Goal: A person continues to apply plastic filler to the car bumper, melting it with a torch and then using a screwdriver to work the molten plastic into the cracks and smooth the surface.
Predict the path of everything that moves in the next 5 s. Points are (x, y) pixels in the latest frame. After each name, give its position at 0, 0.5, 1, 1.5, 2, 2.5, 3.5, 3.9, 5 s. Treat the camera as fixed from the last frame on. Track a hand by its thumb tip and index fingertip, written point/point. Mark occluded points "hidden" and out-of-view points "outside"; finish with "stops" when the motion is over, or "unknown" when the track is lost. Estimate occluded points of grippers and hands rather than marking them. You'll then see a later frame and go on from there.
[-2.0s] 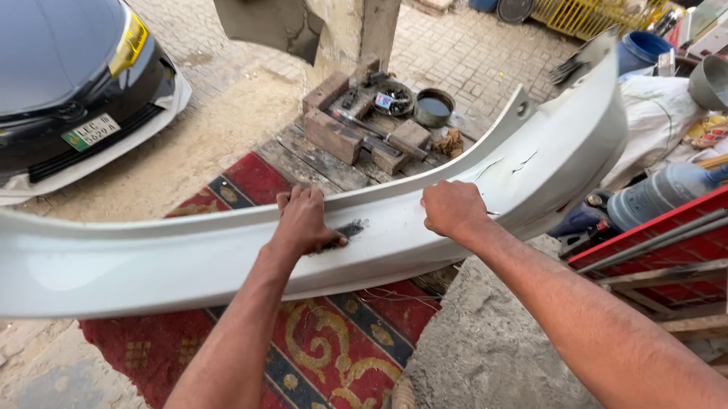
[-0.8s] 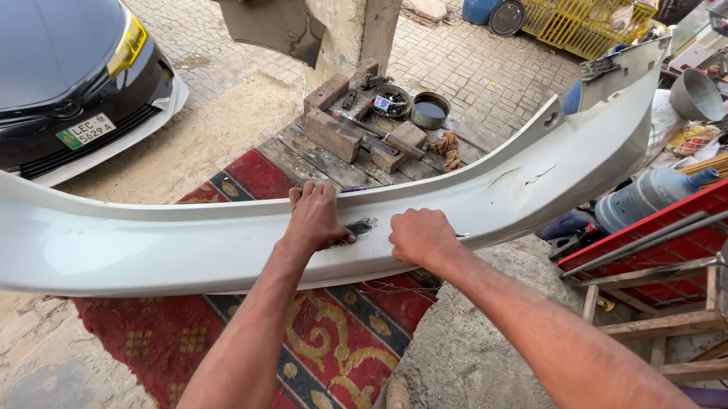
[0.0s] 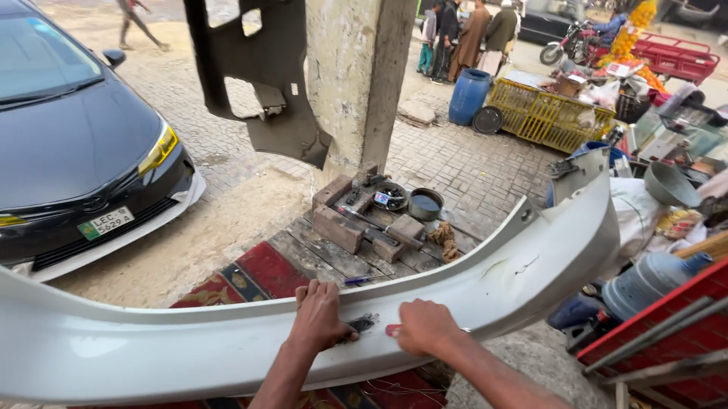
white car bumper: (355, 339) (351, 342) (356, 336) (356, 335) (352, 335) (357, 332) (335, 333) (332, 337) (354, 329)
red-handled screwdriver: (421, 331) (412, 333) (422, 330) (410, 322) (447, 310) (461, 275) (430, 285) (423, 290) (394, 293)
left hand: (346, 328)/(336, 302) (359, 337)/(336, 301) (362, 336)/(337, 300) (360, 331)/(334, 295) (358, 332)/(334, 297) (358, 331)/(336, 295) (394, 323)/(367, 286) (407, 315)/(369, 279) (361, 329)/(345, 288)
right hand: (401, 335)/(408, 340) (389, 342)/(396, 338) (391, 338)/(402, 335) (378, 325)/(394, 329) (421, 312)/(435, 310) (442, 284)/(443, 277) (422, 312)/(422, 276) (417, 314)/(417, 276) (378, 320)/(378, 274)

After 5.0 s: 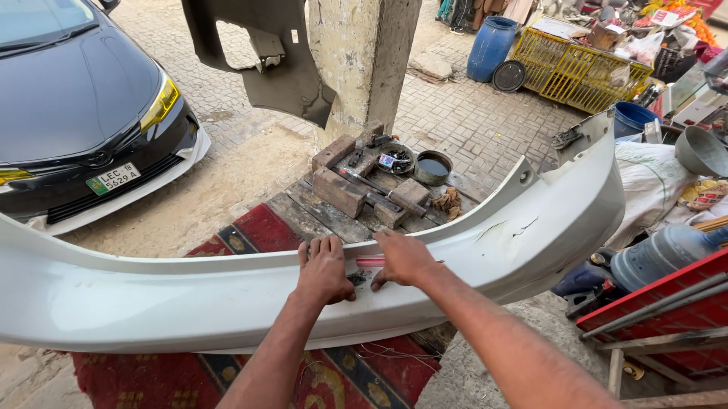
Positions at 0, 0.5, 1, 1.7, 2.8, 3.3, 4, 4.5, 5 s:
white car bumper: (347, 295) (338, 296) (336, 300) (325, 300) (313, 306) (333, 302) (364, 285) (376, 271) (376, 260)
red-handled screwdriver: (389, 261) (386, 267) (375, 271) (370, 271) (321, 280) (419, 266) (441, 240) (453, 222) (432, 271)
left hand: (354, 296)/(339, 254) (325, 301)/(308, 259) (329, 303)/(307, 263) (295, 306)/(269, 262) (274, 291)/(271, 271) (281, 271)/(277, 261) (311, 271)/(307, 268) (337, 255)/(323, 252) (334, 235)/(326, 241)
right hand: (371, 288)/(374, 242) (373, 291)/(382, 253) (356, 300)/(373, 250) (352, 295)/(369, 253) (306, 301)/(316, 264) (401, 294)/(414, 263) (427, 262)/(436, 232) (440, 241)/(440, 222) (415, 262)/(432, 228)

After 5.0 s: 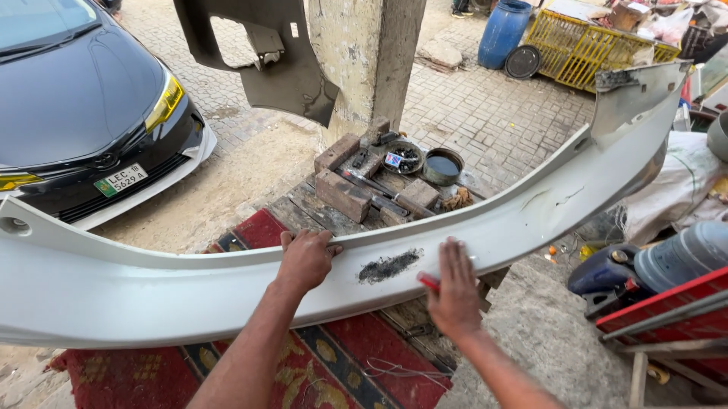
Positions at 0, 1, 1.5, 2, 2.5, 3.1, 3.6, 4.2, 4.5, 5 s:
red-handled screwdriver: (444, 289) (356, 359) (379, 335) stops
long metal file with dark handle: (388, 193) (388, 193) (388, 193) (388, 193) (390, 194) (381, 144) (401, 243) (413, 308) (396, 308) (401, 303)
left hand: (336, 247)/(328, 253) (334, 245)/(325, 250) (339, 245)/(331, 243) (340, 239)/(330, 238) (341, 241)/(330, 240) (333, 243)/(309, 228) (341, 316)/(315, 235) (338, 309)/(312, 229) stops
right hand: (424, 278)/(443, 241) (361, 357)/(357, 352) (369, 250)/(373, 262) (389, 211)/(386, 204) (397, 211)/(391, 205) (401, 179)/(410, 167) (423, 278)/(433, 264) (431, 343)/(444, 325) (420, 346)/(431, 326) (421, 342)/(432, 320)

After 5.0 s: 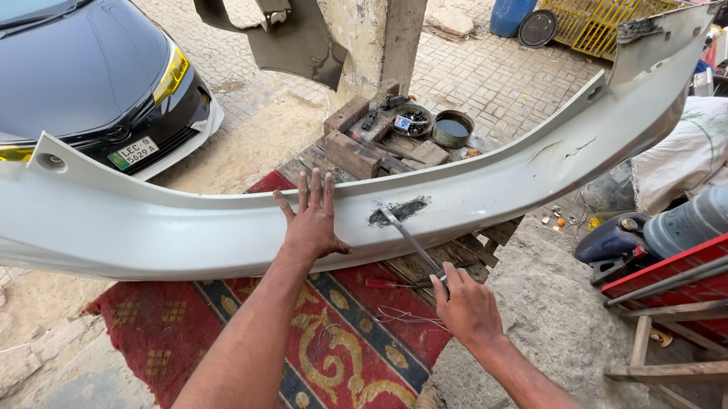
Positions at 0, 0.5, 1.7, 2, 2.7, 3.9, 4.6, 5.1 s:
long metal file with dark handle: (415, 247) (413, 253) (439, 269) (448, 264) (450, 262) (453, 258) (413, 263) (406, 264)
left hand: (352, 252)/(328, 175) (353, 252)/(327, 174) (354, 252)/(329, 178) (354, 253)/(329, 177) (354, 252)/(328, 177) (355, 254)/(329, 176) (332, 260)/(327, 179) (326, 254)/(326, 176)
right hand: (434, 282)/(444, 263) (431, 290)/(442, 270) (450, 300)/(461, 286) (458, 297)/(470, 284) (459, 290)/(469, 278) (464, 290)/(474, 270) (425, 292)/(436, 277) (418, 296)/(429, 276)

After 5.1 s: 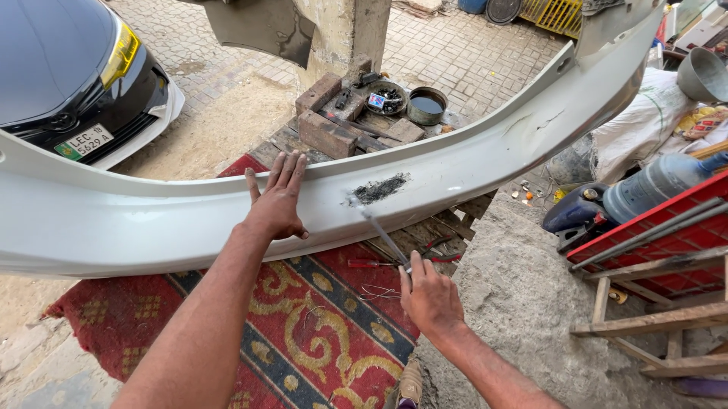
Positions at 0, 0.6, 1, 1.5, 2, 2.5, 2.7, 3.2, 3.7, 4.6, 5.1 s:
long metal file with dark handle: (389, 241) (391, 235) (384, 238) (391, 234) (393, 247) (404, 246) (397, 247) (426, 233) (419, 229) (452, 228) (455, 230)
right hand: (401, 272)/(411, 253) (409, 269)/(421, 253) (406, 275)/(416, 259) (411, 271)/(421, 257) (410, 275)/(417, 253) (421, 277)/(429, 256) (423, 282)/(431, 262) (438, 273)/(449, 257) (438, 271)/(447, 252) (454, 259)/(465, 249) (456, 264)/(464, 250)

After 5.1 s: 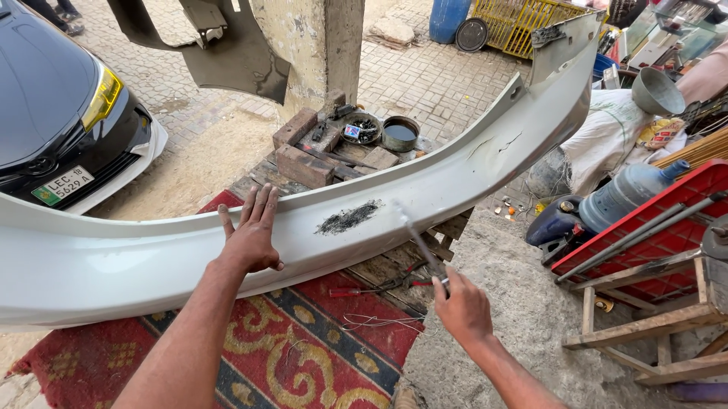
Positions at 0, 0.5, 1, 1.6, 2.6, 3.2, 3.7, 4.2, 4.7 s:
white car bumper: (342, 227) (343, 224) (346, 224) (346, 213) (344, 229) (289, 257) (292, 259) (293, 242) (318, 230)
long metal file with dark handle: (425, 252) (433, 229) (381, 115) (340, 149) stops
left hand: (281, 268)/(274, 189) (306, 251)/(274, 185) (311, 214)/(277, 189) (308, 208)/(277, 187) (261, 212)/(263, 217) (195, 241)/(186, 241) (202, 244)/(189, 241) (257, 230)/(230, 201) (350, 225)/(297, 171)
right hand: (433, 284)/(440, 270) (448, 265)/(461, 248) (401, 132)/(413, 133) (361, 155)/(359, 156) (380, 190)/(394, 185) (326, 207)/(346, 200) (326, 197)/(337, 186) (324, 173)/(334, 171) (386, 168)/(388, 136)

